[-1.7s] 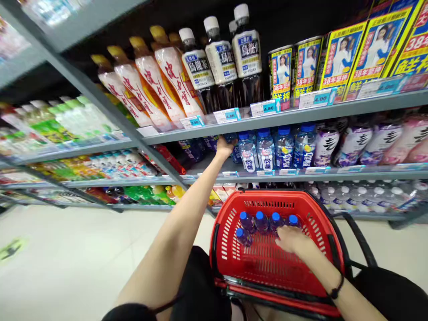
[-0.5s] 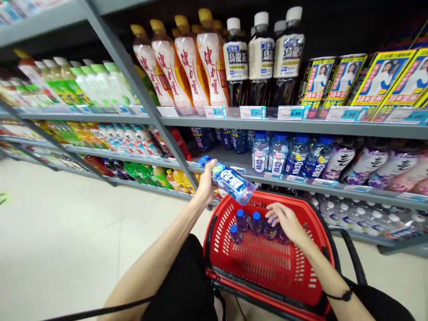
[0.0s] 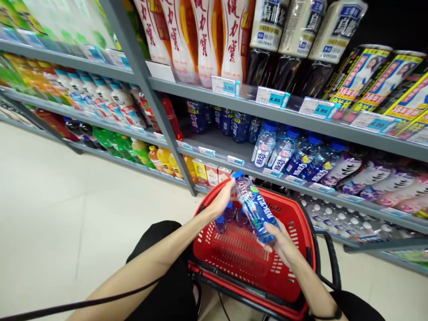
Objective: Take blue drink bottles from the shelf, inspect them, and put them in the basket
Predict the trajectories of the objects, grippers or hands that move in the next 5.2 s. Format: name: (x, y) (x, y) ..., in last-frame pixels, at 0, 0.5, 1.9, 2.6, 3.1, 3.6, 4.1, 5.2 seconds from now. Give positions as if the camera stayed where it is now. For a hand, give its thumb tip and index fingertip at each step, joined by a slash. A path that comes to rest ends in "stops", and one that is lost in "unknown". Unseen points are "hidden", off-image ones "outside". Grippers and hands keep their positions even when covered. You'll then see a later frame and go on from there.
blue drink bottle with dark blue label: (255, 209) (252, 211) (249, 210) (249, 210) (248, 211) (242, 212) (236, 217) (236, 215)
right hand: (263, 224)/(259, 218) (268, 216)/(248, 232) (264, 217)/(240, 234) (265, 218)/(242, 234) (264, 218)/(242, 234) (254, 228)/(240, 240) (233, 254)/(244, 225) (240, 243)/(252, 219)

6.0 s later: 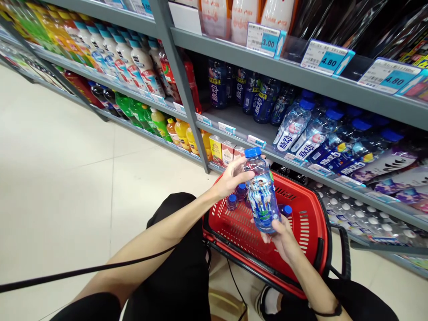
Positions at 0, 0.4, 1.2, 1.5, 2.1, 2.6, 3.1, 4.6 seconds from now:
left hand: (256, 172)/(264, 160) (265, 190)/(269, 161) (268, 203)/(271, 173) (267, 191)/(264, 163) (263, 166)/(255, 164) (244, 148)/(259, 162) (242, 148)/(258, 158) (263, 173)/(264, 162)
right hand: (270, 220)/(262, 216) (280, 208)/(260, 220) (278, 207)/(263, 211) (279, 204)/(261, 213) (286, 205)/(260, 222) (281, 206)/(276, 200) (271, 215)/(286, 192) (272, 204)/(253, 212)

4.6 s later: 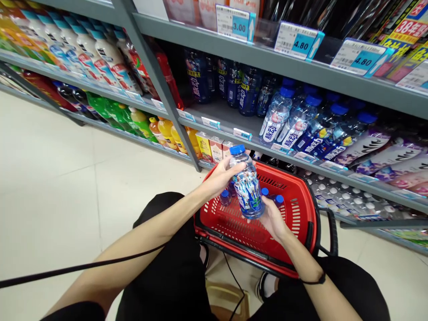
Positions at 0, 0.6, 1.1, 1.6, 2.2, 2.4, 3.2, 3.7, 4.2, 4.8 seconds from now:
blue drink bottle with dark blue label: (246, 183) (243, 205) (238, 202) (237, 202) (236, 201) (236, 201) (236, 201) (236, 201) hidden hidden
blue drink bottle with white peach label: (276, 116) (276, 116) (276, 116) (276, 116) (276, 116) (276, 116) (279, 135) (258, 174) (258, 181) (258, 188)
left hand: (246, 163)/(248, 153) (247, 211)/(251, 196) (247, 205)/(244, 200) unknown
right hand: (260, 194)/(243, 204) (257, 218)/(260, 216) unknown

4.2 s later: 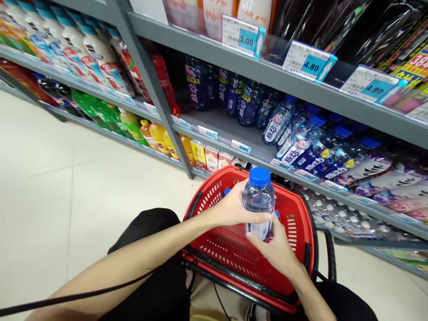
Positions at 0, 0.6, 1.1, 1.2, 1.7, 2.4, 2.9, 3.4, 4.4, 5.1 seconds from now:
blue drink bottle with white peach label: (258, 205) (257, 212) (264, 217) (266, 214) (264, 217) (262, 218) (261, 218) (260, 218) (260, 217) (257, 215)
left hand: (272, 223)/(268, 198) (274, 209)/(265, 195) (274, 225)/(275, 180) (272, 224)/(273, 179) (269, 224)/(272, 183) (268, 226)/(274, 189) (268, 224)/(272, 191) (267, 224)/(272, 191) (269, 220)/(271, 193) (269, 201)/(263, 185)
right hand: (247, 232)/(257, 205) (241, 238)/(247, 219) (254, 246)/(248, 220) (252, 239)/(251, 215) (249, 238)/(248, 214) (246, 238)/(245, 216) (247, 237)/(246, 213) (246, 238)/(246, 211) (246, 235)/(245, 212) (253, 228)/(248, 218)

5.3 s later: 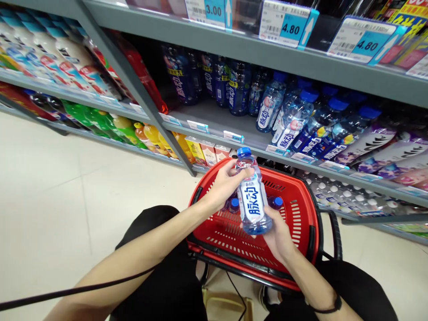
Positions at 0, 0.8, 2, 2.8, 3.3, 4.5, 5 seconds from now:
blue drink bottle with white peach label: (251, 193) (246, 187) (240, 191) (255, 191) (253, 190) (248, 188) (258, 181)
left hand: (255, 170)/(249, 164) (230, 149)/(243, 154) (223, 150)/(238, 152) (231, 158)/(246, 158) (237, 158)/(244, 156) (225, 151)/(239, 157) (238, 161)/(242, 162)
right hand: (261, 205)/(248, 202) (248, 220)/(265, 193) (256, 226)/(259, 206) (280, 205)/(251, 220) (279, 202)/(254, 215) (265, 217)/(282, 201) (284, 202)/(280, 196)

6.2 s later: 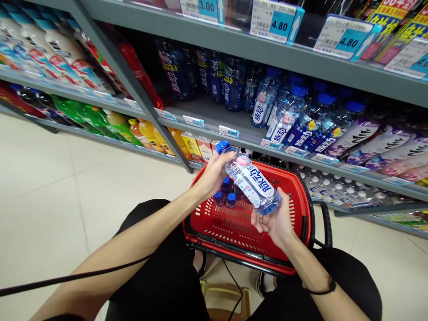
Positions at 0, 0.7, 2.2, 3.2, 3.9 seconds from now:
left hand: (236, 152)/(237, 158) (234, 151)/(237, 157) (219, 139)/(234, 147) (225, 146)/(238, 151) (240, 164)/(244, 150)
right hand: (275, 187)/(253, 204) (275, 187)/(254, 203) (253, 207)/(271, 184) (257, 206)/(274, 184) (280, 184)/(260, 199)

